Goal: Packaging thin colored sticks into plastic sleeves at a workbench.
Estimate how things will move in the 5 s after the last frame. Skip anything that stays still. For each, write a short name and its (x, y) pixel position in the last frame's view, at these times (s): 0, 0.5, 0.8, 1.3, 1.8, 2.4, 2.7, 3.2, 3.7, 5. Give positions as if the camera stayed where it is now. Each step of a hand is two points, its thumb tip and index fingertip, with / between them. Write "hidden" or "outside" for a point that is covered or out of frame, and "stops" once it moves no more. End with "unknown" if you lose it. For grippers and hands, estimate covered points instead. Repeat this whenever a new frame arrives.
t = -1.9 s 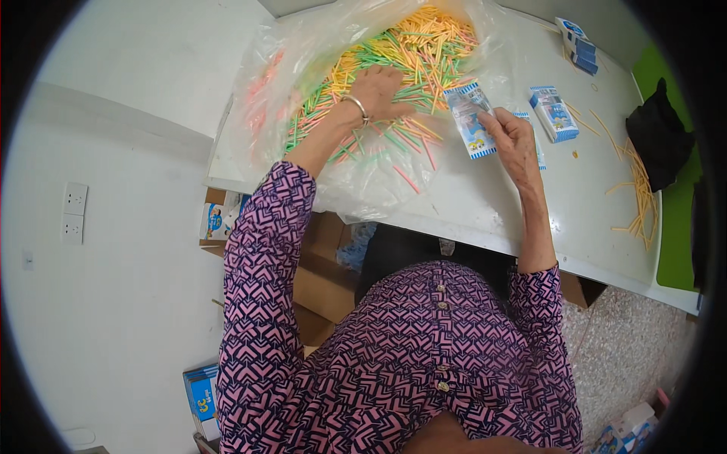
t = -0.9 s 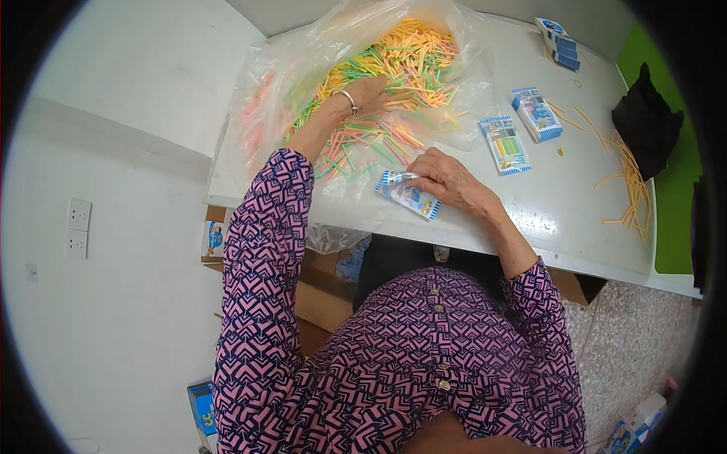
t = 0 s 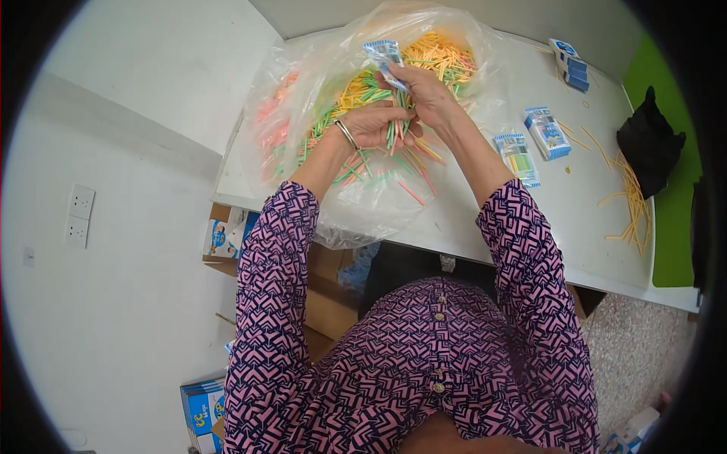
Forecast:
blue and clear plastic sleeve: (387, 64) (429, 84) (430, 115) (426, 136) (428, 143) (428, 134) (431, 132) (435, 131) (443, 120) (466, 138)
bunch of thin colored sticks: (398, 120) (378, 92) (373, 84) (379, 77) (392, 91) (400, 91) (401, 97) (426, 120) (433, 128) (453, 141)
left hand: (411, 112)/(418, 120) (390, 88)/(397, 95) (379, 70)/(387, 79) (382, 58)/(409, 77) (396, 76)/(426, 94) (402, 89)/(410, 88) (387, 73)/(387, 68) (431, 94)/(435, 89) (434, 108)/(432, 92) (457, 126)/(452, 108)
right hand: (391, 65)/(383, 68) (440, 80)/(434, 85) (435, 114)/(434, 124) (433, 136)/(429, 144) (433, 140)/(427, 149) (433, 134)/(425, 139) (433, 129)/(427, 134) (436, 129)/(428, 134) (443, 122)/(435, 122) (458, 140)/(451, 141)

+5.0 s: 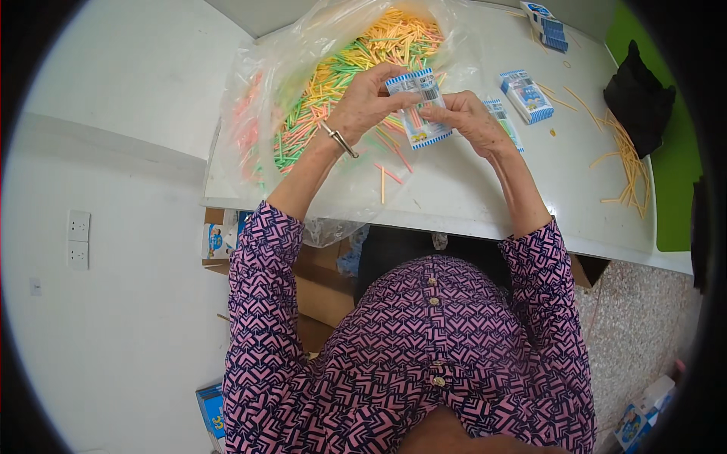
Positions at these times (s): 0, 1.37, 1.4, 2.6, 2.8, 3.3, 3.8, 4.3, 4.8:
blue and clear plastic sleeve: (419, 109) (460, 134) stops
blue and clear plastic sleeve: (527, 95) (447, 111) (441, 114) (402, 136) (404, 132) (396, 76) (391, 81) (404, 98) (397, 124)
left hand: (419, 99)/(413, 82) (439, 95)/(435, 91) (433, 98)/(430, 94) (304, 126)/(303, 114) (302, 125)/(302, 116) (342, 81)/(356, 84) (358, 83)/(364, 85) (334, 77)/(345, 77) (332, 74)/(345, 77)
right hand: (423, 114)/(418, 116) (457, 110)/(456, 106) (452, 115)/(451, 114) (417, 133)/(432, 141) (418, 130)/(435, 140) (402, 83)/(390, 86) (390, 87)/(376, 85) (415, 98)/(409, 102) (407, 123)/(405, 132)

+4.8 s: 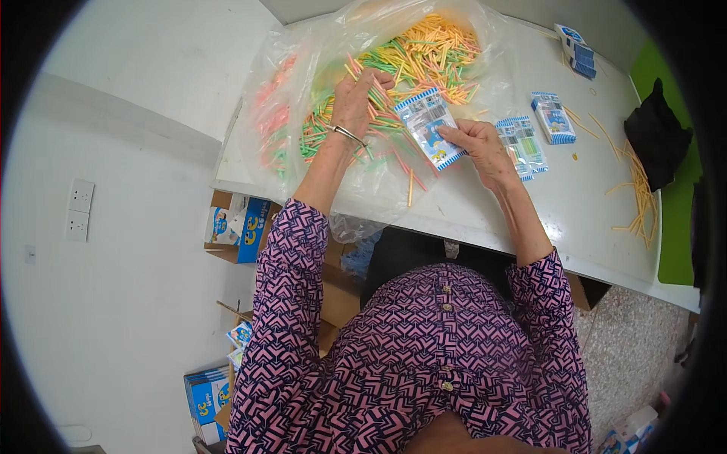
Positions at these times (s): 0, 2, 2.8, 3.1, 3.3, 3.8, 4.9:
blue and clear plastic sleeve: (432, 128) (432, 146) (426, 152) (426, 151) (426, 154) (424, 152) (431, 138)
bunch of thin colored sticks: (370, 87) (378, 101) (374, 112) (371, 119) (377, 118) (369, 119) (430, 142)
left hand: (371, 69)/(383, 74) (374, 84)/(394, 94) (371, 97)/(390, 104) (355, 98)/(374, 104) (371, 101)/(389, 105) (357, 97)/(372, 105) (411, 107)/(408, 98)
right hand: (442, 129)/(437, 137) (444, 147)/(436, 154) (439, 151)/(438, 162) (438, 152)/(439, 163) (438, 152)/(441, 165) (438, 153)/(434, 160) (445, 131)/(429, 127)

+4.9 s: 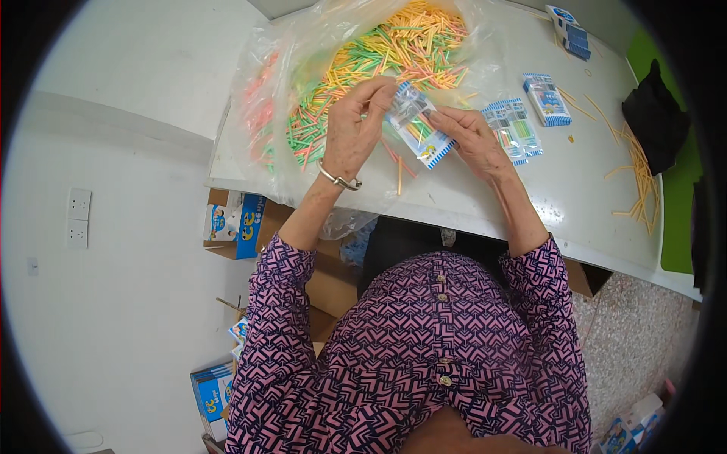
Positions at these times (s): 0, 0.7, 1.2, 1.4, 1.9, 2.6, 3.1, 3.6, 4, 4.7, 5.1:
blue and clear plastic sleeve: (419, 125) (449, 118) (466, 135) (462, 167) (487, 143) stops
blue and clear plastic sleeve: (548, 99) (548, 99) (548, 99) (548, 99) (543, 99) (535, 86) (474, 127) (442, 134) (440, 195) (349, 154) (372, 189)
bunch of thin colored sticks: (418, 129) (450, 124) (465, 143) (461, 174) (489, 144) stops
left hand: (396, 94)/(394, 85) (451, 106)/(446, 83) (474, 126)/(474, 103) (468, 151)/(468, 133) (494, 119)/(488, 94) (479, 91)/(467, 74) (464, 114)/(463, 106) (405, 118)/(405, 106) (353, 219)/(369, 197) (277, 156)/(290, 150) (365, 118)/(369, 95)
right hand: (433, 117)/(417, 114) (455, 131)/(447, 129) (469, 148)/(464, 149) (467, 174)/(464, 176) (547, 98)/(562, 101) (548, 91)/(556, 87) (483, 128)/(484, 134) (455, 135)/(463, 146) (453, 192)/(453, 184) (365, 151)/(364, 143) (385, 188)/(382, 182)

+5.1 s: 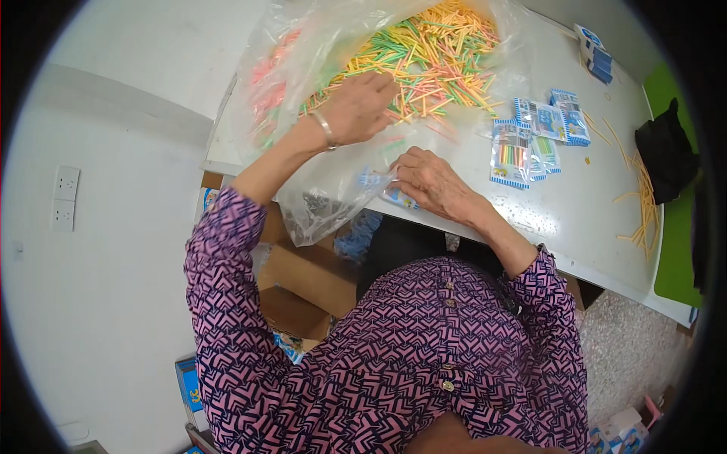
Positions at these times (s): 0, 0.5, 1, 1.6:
blue and clear plastic sleeve: (387, 188) (389, 186) (438, 121) (438, 70)
bunch of thin colored sticks: hidden hidden (377, 41) (406, 81)
left hand: (387, 112)/(394, 89) (402, 90)/(409, 80) (389, 55)/(386, 52) (415, 64)/(419, 68)
right hand: (401, 188)/(398, 182) (393, 189)/(394, 185) (437, 126)/(428, 129) (436, 71)/(425, 64)

